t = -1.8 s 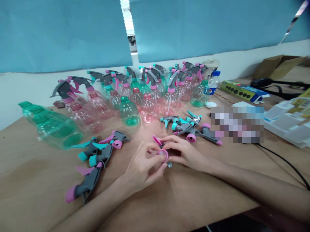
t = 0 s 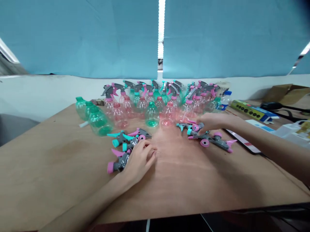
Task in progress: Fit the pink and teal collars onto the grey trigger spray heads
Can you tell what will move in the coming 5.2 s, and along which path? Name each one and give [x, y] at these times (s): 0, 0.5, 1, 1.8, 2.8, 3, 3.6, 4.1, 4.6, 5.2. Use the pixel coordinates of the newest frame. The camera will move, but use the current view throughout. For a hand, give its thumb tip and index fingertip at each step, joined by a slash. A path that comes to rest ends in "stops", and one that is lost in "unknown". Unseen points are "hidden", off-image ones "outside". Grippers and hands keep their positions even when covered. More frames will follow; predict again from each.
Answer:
grey spray head with teal collar: [130, 144] [130, 144] [129, 146] [170, 135] [170, 135] [170, 135] [170, 135] [174, 143] [184, 145] [184, 146]
grey spray head with pink collar: [141, 135] [141, 135] [142, 135] [144, 135] [146, 135] [143, 135] [154, 143] [155, 139] stops
grey spray head with pink collar: [120, 162] [120, 162] [120, 162] [120, 162] [120, 162] [120, 162] [138, 159] [135, 159] stops
grey spray head with teal collar: [119, 138] [119, 138] [119, 138] [119, 138] [119, 138] [119, 138] [138, 138] stops
left hand: [153, 152]/[157, 152] [148, 155]/[153, 155] [159, 170]/[162, 172] [160, 168]/[165, 169] [140, 142]/[140, 135] [126, 150]/[123, 135] [144, 146]/[143, 145] [177, 168]/[180, 170] [178, 154]/[181, 154] [175, 151]/[178, 142]
right hand: [198, 132]/[198, 128] [146, 139]/[142, 137] [127, 151]/[128, 144] [147, 140]/[153, 142] [152, 142]/[152, 130] [138, 148]/[138, 130] [152, 155]/[147, 138] [179, 157]/[170, 143] [183, 162]/[175, 141] [186, 156]/[177, 144]

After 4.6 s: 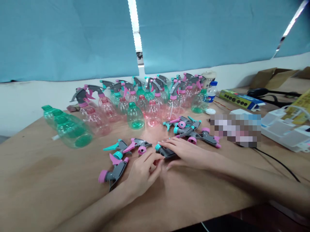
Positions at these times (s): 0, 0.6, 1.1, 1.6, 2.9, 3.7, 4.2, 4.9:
left hand: [159, 162]/[164, 162] [158, 158]/[160, 147] [160, 161]/[158, 154] [163, 162]/[163, 156] [160, 159]/[165, 158] [159, 156]/[160, 162] [152, 152]/[154, 156] [152, 154]/[156, 158]
right hand: [167, 169]/[159, 146] [170, 162]/[160, 150] [164, 166]/[162, 149] [165, 162]/[162, 152] [164, 161]/[163, 156] [164, 164]/[162, 157] [167, 154]/[168, 150] [167, 153]/[167, 148]

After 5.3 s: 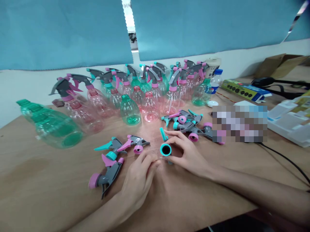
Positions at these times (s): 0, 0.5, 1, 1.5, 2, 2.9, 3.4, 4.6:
grey spray head with teal collar: [166, 149] [166, 154] [166, 155] [166, 155] [166, 155] [167, 154] stops
white ring washer: hidden [154, 157] [156, 159] [154, 159] [162, 189] [163, 155] [168, 156] hidden
left hand: [156, 161]/[158, 166] [153, 158]/[147, 168] [154, 160]/[157, 152] [147, 162]/[155, 150] [149, 156]/[154, 158] [161, 155]/[165, 154] [164, 156]/[166, 159] [165, 157]/[167, 157]
right hand: [166, 156]/[165, 149] [165, 161]/[167, 153] [164, 164]/[166, 155] [164, 164]/[165, 155] [164, 163]/[165, 154] [165, 162]/[165, 152] [165, 163]/[164, 154] [167, 163]/[163, 152]

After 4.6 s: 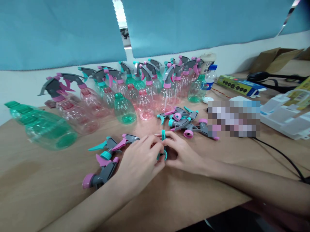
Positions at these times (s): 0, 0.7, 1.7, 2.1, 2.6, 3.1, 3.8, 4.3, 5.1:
grey spray head with teal collar: [164, 153] [160, 154] [158, 155] [159, 156] [158, 157] [170, 136] [163, 125] hidden hidden
grey spray head with pink collar: [127, 140] [127, 140] [127, 140] [127, 140] [127, 140] [127, 140] [129, 146] [142, 152] [152, 155]
white ring washer: hidden [160, 156] [157, 157] [158, 158] [157, 159] [169, 138] hidden hidden hidden
left hand: [159, 155]/[161, 155] [158, 165]/[160, 156] [157, 166]/[157, 160] [158, 169]/[159, 159] [161, 171]/[159, 162] [155, 167]/[157, 155] [138, 149]/[132, 144] [145, 155]/[147, 147] [151, 163]/[155, 153]
right hand: [162, 161]/[157, 151] [159, 162]/[155, 151] [158, 164]/[154, 153] [158, 163]/[152, 152] [158, 166]/[152, 153] [170, 145]/[166, 135] [161, 135]/[154, 129] [153, 152]/[146, 145] [158, 158]/[153, 152]

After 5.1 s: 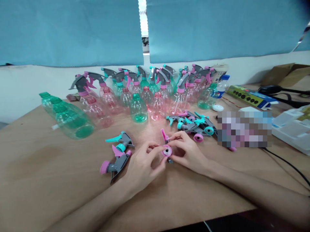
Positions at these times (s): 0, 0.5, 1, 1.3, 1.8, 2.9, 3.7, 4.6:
white ring washer: [167, 151] [166, 153] [166, 155] [165, 156] [165, 157] [161, 147] [151, 143] [159, 149]
left hand: [163, 158]/[167, 150] [163, 156]/[168, 153] [161, 154]/[164, 156] [159, 156]/[163, 155] [161, 158]/[163, 161] [163, 146]/[162, 146] [157, 142]/[155, 143] [160, 146]/[161, 148]
right hand: [169, 155]/[165, 149] [168, 156]/[164, 151] [167, 156]/[163, 150] [167, 157]/[163, 151] [166, 160]/[163, 153] [167, 154]/[164, 149] [168, 151]/[166, 144] [168, 151]/[165, 144]

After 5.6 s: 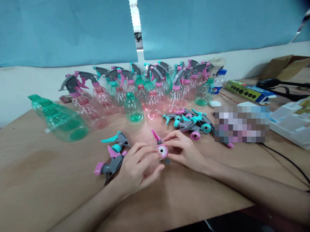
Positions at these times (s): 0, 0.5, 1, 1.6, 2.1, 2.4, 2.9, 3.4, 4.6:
grey spray head with pink collar: [162, 150] [162, 152] [163, 151] [161, 152] [161, 155] [161, 155] [161, 151] [191, 123] [183, 123]
white ring washer: [162, 151] [162, 154] [163, 152] [161, 154] [161, 156] [161, 156] [176, 139] [190, 123] hidden
left hand: [158, 164]/[165, 157] [161, 166]/[165, 158] [165, 170]/[167, 158] [160, 162]/[161, 151] [163, 167]/[164, 157] [163, 166]/[164, 157] [160, 161]/[164, 153] [158, 159]/[162, 155] unknown
right hand: [164, 154]/[160, 148] [164, 156]/[160, 149] [165, 156]/[161, 150] [164, 158]/[161, 152] [163, 159]/[159, 153] [163, 159]/[159, 154] [163, 157]/[161, 151] [192, 129]/[191, 124] [129, 154]/[123, 150]

